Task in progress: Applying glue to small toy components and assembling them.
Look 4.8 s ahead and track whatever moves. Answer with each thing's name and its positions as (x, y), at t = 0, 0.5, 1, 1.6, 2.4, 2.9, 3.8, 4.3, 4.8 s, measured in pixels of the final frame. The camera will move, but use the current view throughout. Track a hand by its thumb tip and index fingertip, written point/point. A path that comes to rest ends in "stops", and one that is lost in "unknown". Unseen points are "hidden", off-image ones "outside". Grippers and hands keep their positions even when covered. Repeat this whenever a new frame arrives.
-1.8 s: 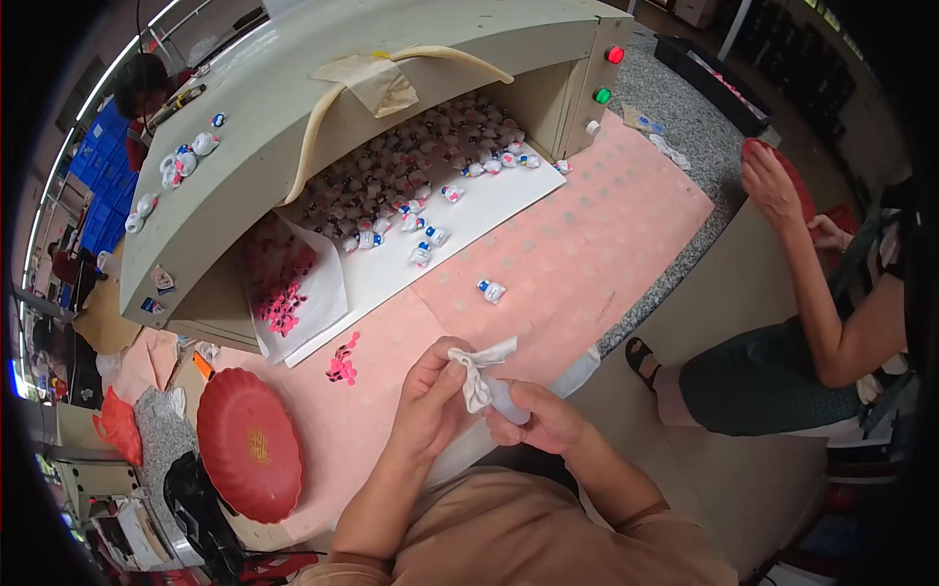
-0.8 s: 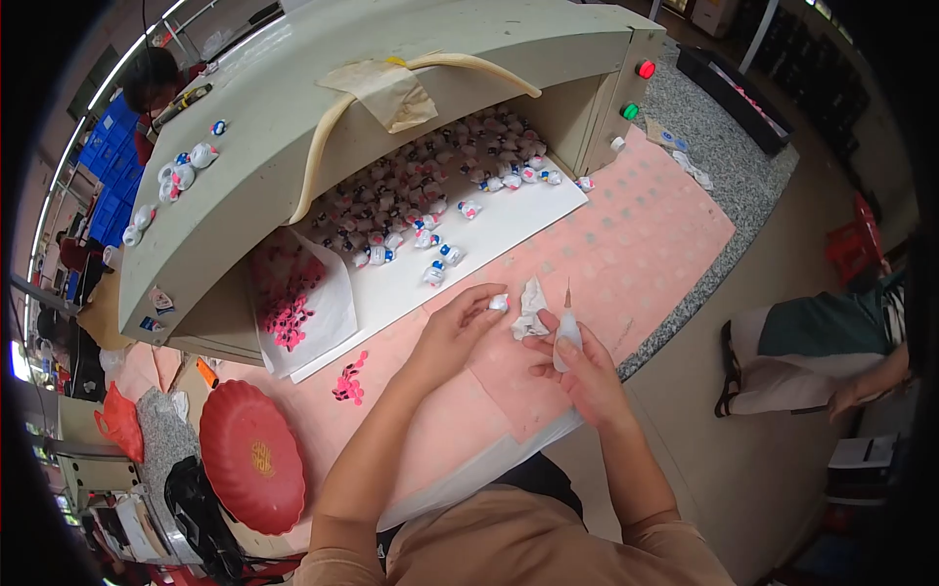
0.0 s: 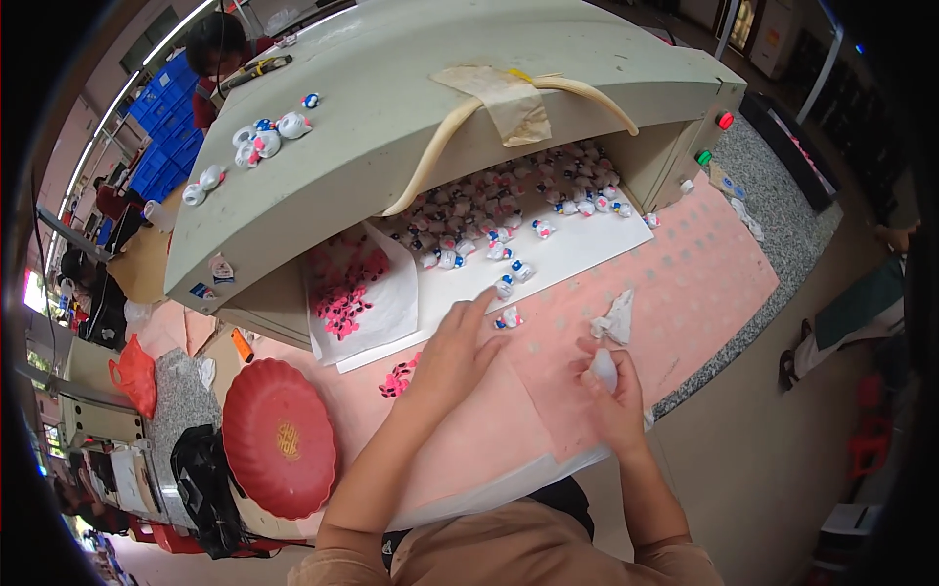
needle-tip glue bottle: (603, 369) (557, 314) (476, 338) (428, 274) (442, 276) (431, 272) (485, 339) (628, 306) (576, 257)
handful of tiny pink sunglasses: hidden hidden hidden hidden hidden hidden (418, 378) (404, 393) (404, 393)
left hand: (499, 341)/(492, 288) (366, 324)/(351, 291) (430, 379)/(418, 364) (375, 268)/(369, 254) (361, 210)/(347, 201) (378, 254)/(358, 242) (410, 356)/(411, 362) (495, 287)/(486, 252) (412, 199)/(401, 186)
right hand: (586, 371)/(590, 365) (537, 321)/(543, 309) (458, 351)/(468, 338) (413, 288)/(438, 278) (426, 284)/(444, 282) (416, 280)/(436, 277) (468, 346)/(482, 340) (612, 303)/(622, 302) (559, 259)/(571, 249)

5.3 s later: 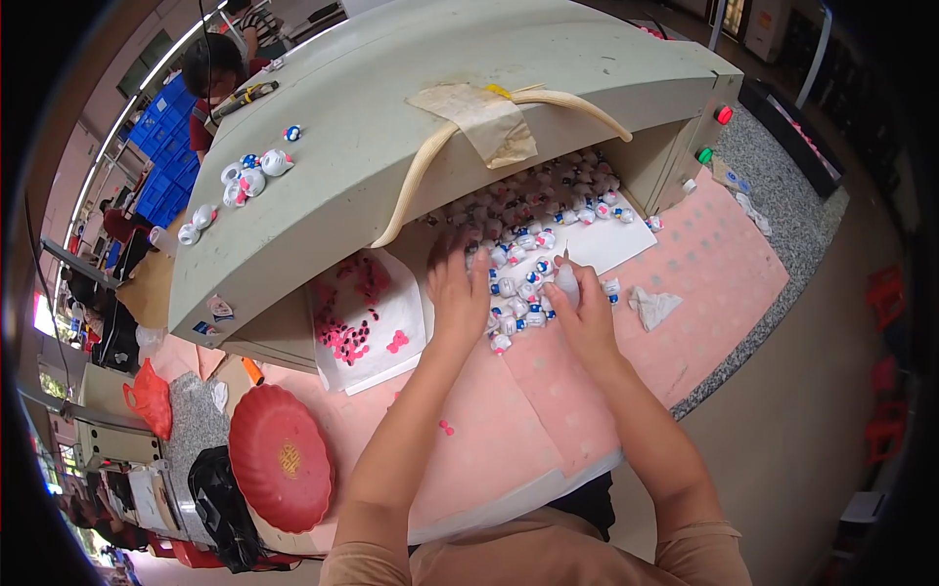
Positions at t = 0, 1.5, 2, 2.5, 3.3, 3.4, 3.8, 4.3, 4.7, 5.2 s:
needle-tip glue bottle: (566, 283) (485, 448) (464, 471) (462, 473) (461, 477) (464, 475) (464, 475) (462, 473) (466, 470) (478, 431)
handful of white cat figurines: (514, 293) (519, 350) stops
left hand: (485, 256)/(466, 234) (415, 467)/(408, 432) (422, 463)/(407, 433) (426, 464)/(412, 433) (426, 464)/(411, 434) (426, 463)/(411, 433) (422, 464)/(410, 437) (421, 467)/(411, 441) (420, 466)/(409, 442) (405, 471)/(397, 442)
right hand: (549, 287)/(560, 265) (476, 452)/(481, 437) (451, 480)/(463, 458) (449, 481)/(460, 461) (447, 484)/(457, 466) (449, 483)/(460, 466) (449, 481)/(460, 465) (447, 480)/(459, 464) (452, 475)/(461, 463) (462, 442)/(473, 423)

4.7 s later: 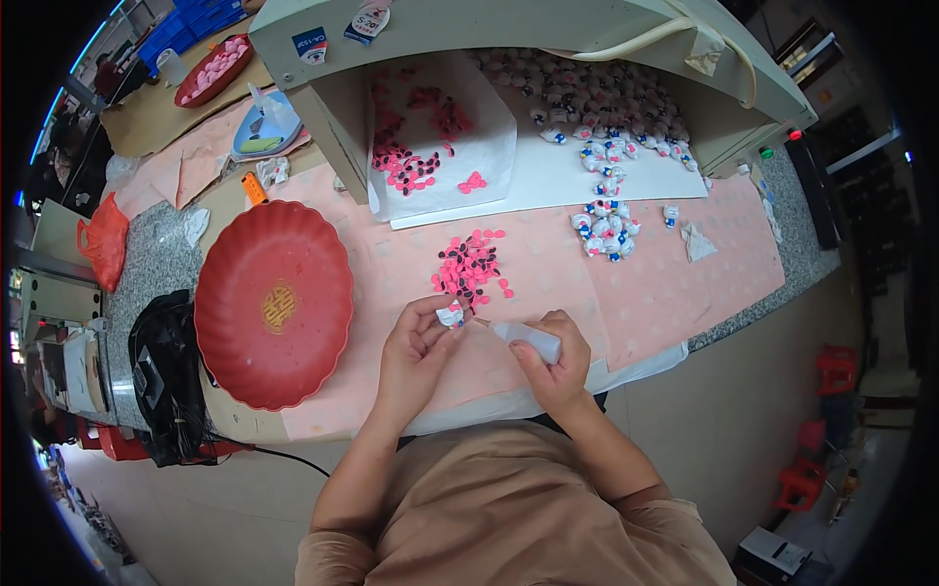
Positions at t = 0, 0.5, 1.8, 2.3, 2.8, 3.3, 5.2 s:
needle-tip glue bottle: (528, 340) (542, 301) (517, 328) (516, 337) (521, 335) (603, 196) (499, 339)
small white cat figurine: (450, 315) (436, 314) (468, 331) (472, 336) (466, 352) (299, 329) (289, 329)
tiny pink toy sunglasses: hidden (505, 284) (471, 338) (479, 336) (472, 352) (303, 329) (289, 328)
left hand: (459, 333)/(452, 301) (442, 336)/(438, 299) (465, 352)/(465, 309) (462, 352)/(468, 319) (449, 360)/(458, 334) (286, 337)/(282, 312) (428, 340)/(415, 302)
right hand: (507, 345)/(527, 330) (520, 310)/(537, 291) (481, 342)/(493, 334) (477, 350)/(485, 329) (489, 344)/(488, 336) (594, 208)/(606, 188) (495, 345)/(509, 321)

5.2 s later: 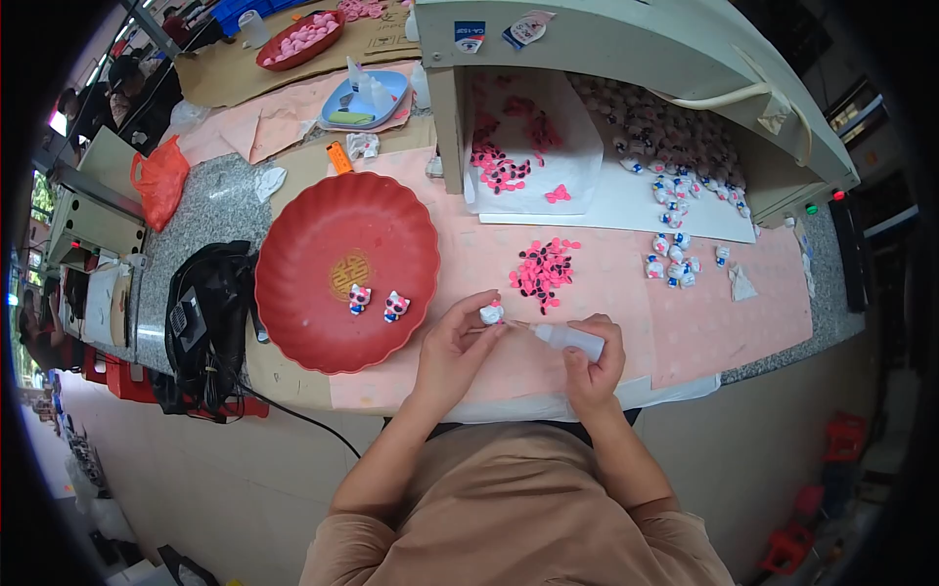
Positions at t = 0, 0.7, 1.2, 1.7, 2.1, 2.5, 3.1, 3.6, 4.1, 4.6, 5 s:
needle-tip glue bottle: (569, 340) (563, 342) (558, 343) (561, 344) (565, 342) (566, 341) (574, 310) (596, 308) (591, 334) (608, 338) (609, 331)
small white cat figurine: (491, 312) (496, 312) (499, 315) (501, 315) (500, 314) (497, 313) (493, 307) (489, 306) (528, 317) stops
tiny pink toy sunglasses: hidden hidden hidden hidden hidden (548, 306) (549, 306) (567, 307) (553, 319) (572, 327) (572, 328)
left hand: (497, 332)/(491, 294) (504, 332)/(500, 294) (505, 333)/(504, 290) (502, 335)/(500, 300) (502, 334)/(497, 302) (499, 332)/(494, 301) (499, 328)/(491, 291) (496, 327)/(488, 287) (525, 334)/(524, 296) (531, 340)/(531, 303) (530, 342)/(528, 299)
right hand: (566, 345)/(580, 325) (546, 347)/(567, 327) (540, 349)/(562, 328) (545, 347)/(567, 331) (549, 345)/(568, 330) (551, 342)/(568, 330) (570, 313)/(572, 298) (582, 313)/(587, 298) (562, 328)/(569, 323) (576, 336)/(575, 324) (575, 335)/(574, 328)

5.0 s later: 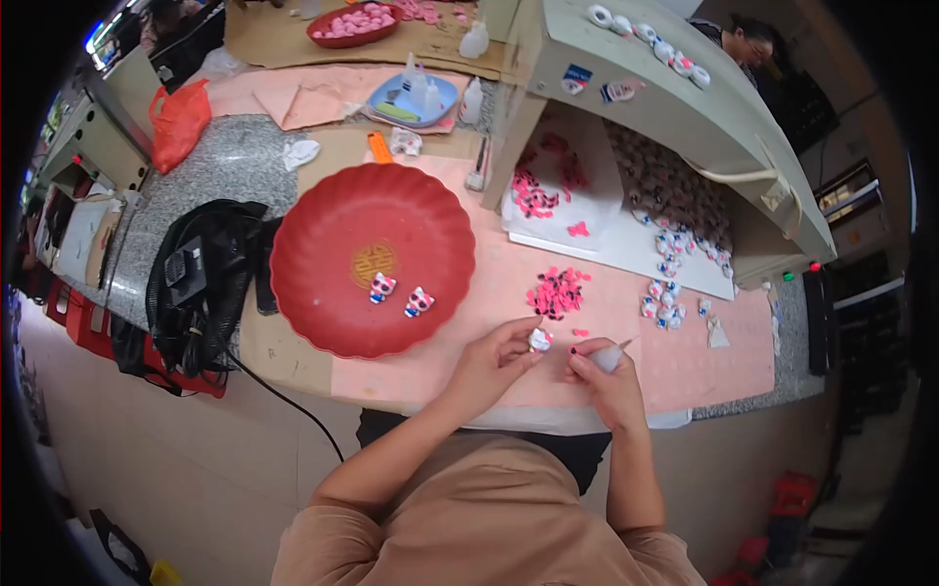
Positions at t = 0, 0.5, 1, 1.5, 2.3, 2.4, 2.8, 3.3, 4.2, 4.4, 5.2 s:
needle-tip glue bottle: (606, 357) (584, 360) (585, 355) (580, 358) (583, 355) (624, 355) (656, 357) (650, 357) (592, 370) stops
small white cat figurine: (540, 340) (540, 349) (539, 354) (535, 351) (451, 311) (390, 260) (370, 267) stops
small white cat figurine: hidden hidden hidden hidden (679, 318) (679, 318) (679, 318) (639, 320) (555, 330) stops
tiny pink toy sunglasses: (574, 350) (545, 356) (542, 356) (549, 352) hidden hidden hidden hidden hidden hidden hidden
left hand: (534, 358)/(537, 319) (536, 364)/(542, 329) (531, 367)/(543, 336) (530, 363)/(537, 339) (467, 320)/(468, 297) (408, 277)/(410, 252) (628, 310)/(640, 295) (603, 323)/(607, 297) (535, 352)/(538, 320) stops
right hand: (575, 357)/(574, 351) (557, 361)/(554, 357) (553, 361)/(558, 356) (549, 365)/(555, 346) (569, 360)/(557, 350) (602, 352)/(605, 337) (639, 355)/(649, 342) (647, 354)/(646, 348) (573, 374)/(598, 357) stops

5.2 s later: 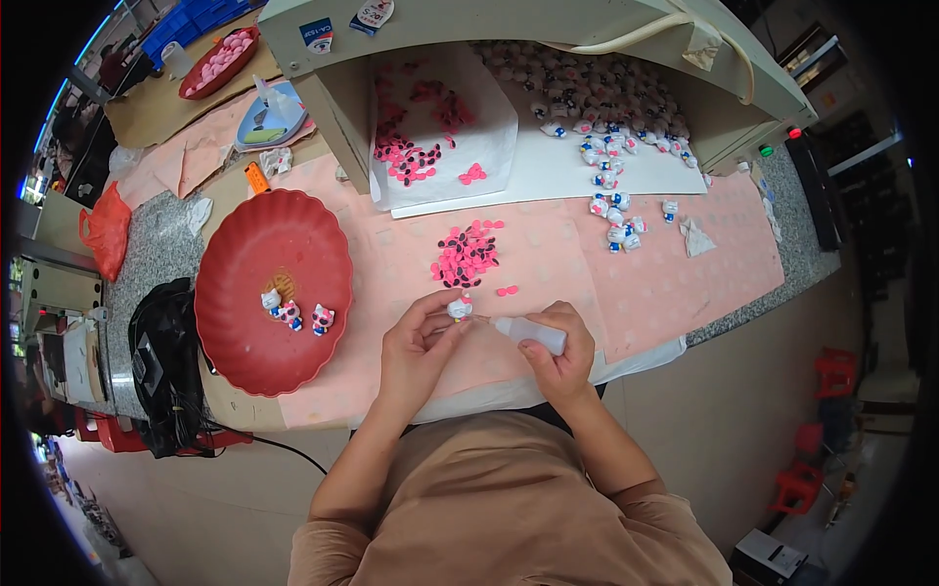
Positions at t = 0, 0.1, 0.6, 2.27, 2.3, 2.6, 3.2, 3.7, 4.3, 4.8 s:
needle-tip glue bottle: (531, 333) (535, 331) (535, 329) (516, 305) (516, 306) (511, 307) (492, 315) (530, 315) (604, 297) (593, 291)
small white cat figurine: (459, 308) (457, 307) (459, 308) (448, 316) (448, 316) (450, 317) (451, 323) (356, 323) (267, 245) (267, 245)
small white cat figurine: hidden hidden hidden hidden hidden hidden (597, 206) (597, 206) (605, 213) (491, 264)
tiny pink toy sunglasses: hidden hidden hidden (455, 319) (455, 319) (454, 319) (454, 323) (355, 320) (308, 281) (270, 247)
left hand: (463, 329)/(456, 292) (463, 328)/(454, 292) (462, 329)/(454, 296) (458, 331)/(454, 289) (458, 331)/(454, 289) (458, 332)/(457, 292) (437, 335)/(444, 308) (338, 333)/(337, 304) (594, 219)/(605, 200) (486, 272)/(493, 245)
right hand: (513, 340)/(536, 317) (516, 339)/(539, 317) (515, 335)/(536, 314) (476, 317)/(477, 312) (476, 318)/(478, 313) (474, 319)/(482, 314) (455, 337)/(457, 317) (494, 324)/(487, 306) (579, 307)/(588, 276) (588, 293)/(589, 285)

